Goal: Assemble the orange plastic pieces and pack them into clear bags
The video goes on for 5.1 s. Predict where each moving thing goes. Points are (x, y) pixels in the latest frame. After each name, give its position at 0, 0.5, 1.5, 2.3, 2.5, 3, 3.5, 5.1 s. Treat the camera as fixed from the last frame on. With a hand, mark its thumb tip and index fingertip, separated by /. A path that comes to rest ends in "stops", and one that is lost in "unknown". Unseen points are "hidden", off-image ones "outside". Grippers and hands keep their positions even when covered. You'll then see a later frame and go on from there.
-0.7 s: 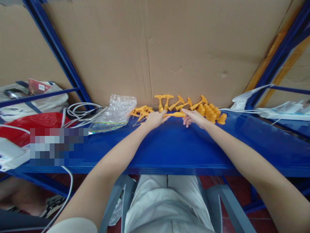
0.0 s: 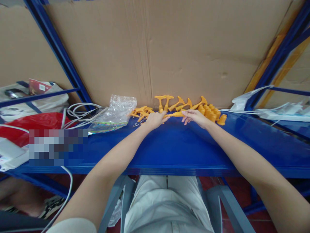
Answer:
orange corkscrew with sleeve: (175, 115) (176, 115) (175, 117) (173, 113) (179, 114) (181, 117) (182, 119) hidden
orange T-handle corkscrew: hidden hidden hidden hidden hidden (156, 115) (155, 114) (150, 104)
left hand: (168, 118)/(163, 115) (169, 117)/(164, 115) (169, 119)/(164, 115) (166, 115)/(170, 108) (159, 116)/(160, 113) (157, 120)/(159, 118) (155, 119)/(155, 114) (152, 104)/(149, 97)
right hand: (179, 111)/(182, 117) (179, 107)/(184, 117) (178, 115)/(179, 116) (180, 120)/(175, 120) (184, 121)/(179, 120) (181, 124)/(177, 121) (185, 126)/(177, 122) unknown

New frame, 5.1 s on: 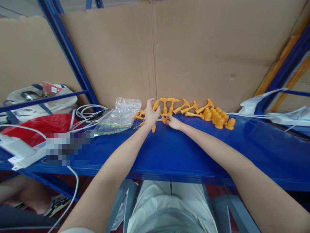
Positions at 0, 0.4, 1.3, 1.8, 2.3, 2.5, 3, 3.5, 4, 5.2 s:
orange T-handle corkscrew: (155, 106) (160, 107) (172, 125) (172, 121) stops
orange plastic sleeve: (207, 115) (207, 115) (207, 114) (194, 122) (191, 120) (190, 120) (185, 120) (183, 121) (184, 119) (184, 118)
left hand: (157, 107)/(155, 100) (163, 108)/(162, 101) (171, 126)/(171, 123) (171, 123)/(170, 119) (169, 122)/(168, 118) (169, 123)/(168, 119) (171, 123)/(171, 119) (169, 121)/(168, 117) (169, 121)/(168, 117) (172, 121)/(170, 116)

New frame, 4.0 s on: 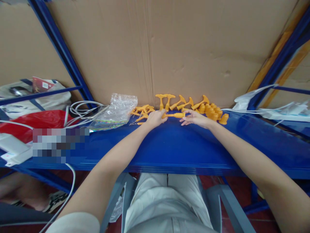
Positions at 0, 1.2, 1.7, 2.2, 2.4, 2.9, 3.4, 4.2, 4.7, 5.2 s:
orange T-handle corkscrew: (167, 116) (168, 115) (167, 116) (168, 116) (168, 115) (172, 107) (172, 113) (170, 112) stops
orange T-handle corkscrew: hidden hidden hidden hidden hidden hidden hidden (155, 114) (153, 103) (158, 104)
orange plastic sleeve: hidden hidden hidden hidden hidden hidden hidden (213, 119) (213, 119) (201, 118)
left hand: (165, 117)/(165, 113) (168, 117)/(166, 113) (167, 117)/(165, 114) (168, 117)/(166, 114) (168, 117)/(166, 113) (163, 118)/(163, 113) (162, 119)/(161, 117) (151, 117)/(154, 115) (153, 108)/(153, 108) (162, 105)/(159, 107)
right hand: (181, 117)/(181, 115) (180, 113)/(183, 116) (180, 116)/(182, 113) (180, 108)/(184, 120) (181, 110)/(181, 116) (181, 113)/(185, 110) (174, 116)/(178, 119) (176, 119)/(176, 113) (212, 107)/(214, 107) unknown

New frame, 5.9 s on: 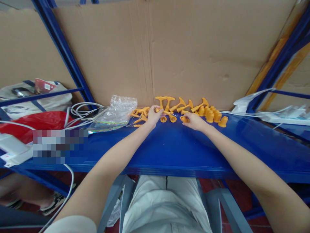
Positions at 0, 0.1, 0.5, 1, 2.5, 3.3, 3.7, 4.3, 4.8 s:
orange T-handle corkscrew: (160, 111) (160, 111) (160, 112) (166, 112) (167, 116) stops
orange plastic sleeve: (185, 119) (184, 119) (183, 118) (182, 116) (180, 115) stops
left hand: (162, 110)/(159, 107) (163, 110)/(160, 107) (163, 110)/(160, 107) (166, 108)/(165, 108) (165, 119)/(164, 115) (168, 119)/(164, 115) stops
right hand: (183, 123)/(182, 120) (182, 122)/(181, 120) (182, 122)/(180, 119) (180, 119)/(176, 115) (181, 116)/(181, 115) (182, 118)/(182, 113) (181, 118)/(181, 115) (179, 115)/(182, 118) (180, 116)/(182, 115)

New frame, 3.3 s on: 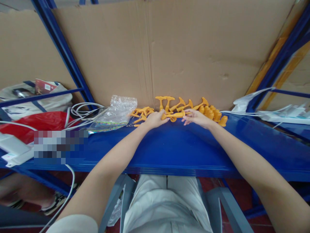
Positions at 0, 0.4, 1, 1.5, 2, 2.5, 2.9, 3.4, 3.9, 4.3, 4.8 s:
right hand: (182, 118)/(182, 113) (181, 117)/(181, 114) (179, 114)/(182, 118) (180, 115)/(182, 115) (180, 117)/(180, 113) (180, 113)/(184, 119) (179, 111)/(184, 119) (180, 114)/(180, 115) (179, 111)/(183, 118) (181, 111)/(183, 117) (181, 111)/(183, 115)

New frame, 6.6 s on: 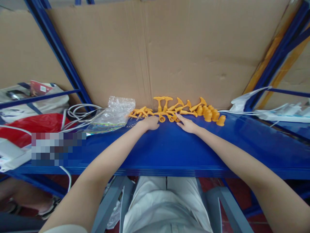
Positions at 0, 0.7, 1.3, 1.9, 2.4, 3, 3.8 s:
orange T-handle corkscrew: hidden (144, 121) (147, 125) (147, 125) (146, 125) (156, 111) (169, 116)
orange plastic sleeve: (208, 116) (208, 116) (208, 116) (207, 116) (207, 116) (205, 115) (184, 115)
left hand: (158, 125)/(158, 121) (159, 121)/(160, 116) (144, 128)/(149, 121) (145, 127)/(147, 123) (148, 130)/(145, 132) (154, 112)/(156, 109) (161, 119)/(169, 120)
right hand: (176, 123)/(173, 112) (172, 123)/(167, 113) (175, 122)/(172, 112) (198, 108)/(196, 107) (208, 114)/(209, 113) (203, 113)/(206, 113) (185, 118)/(181, 115)

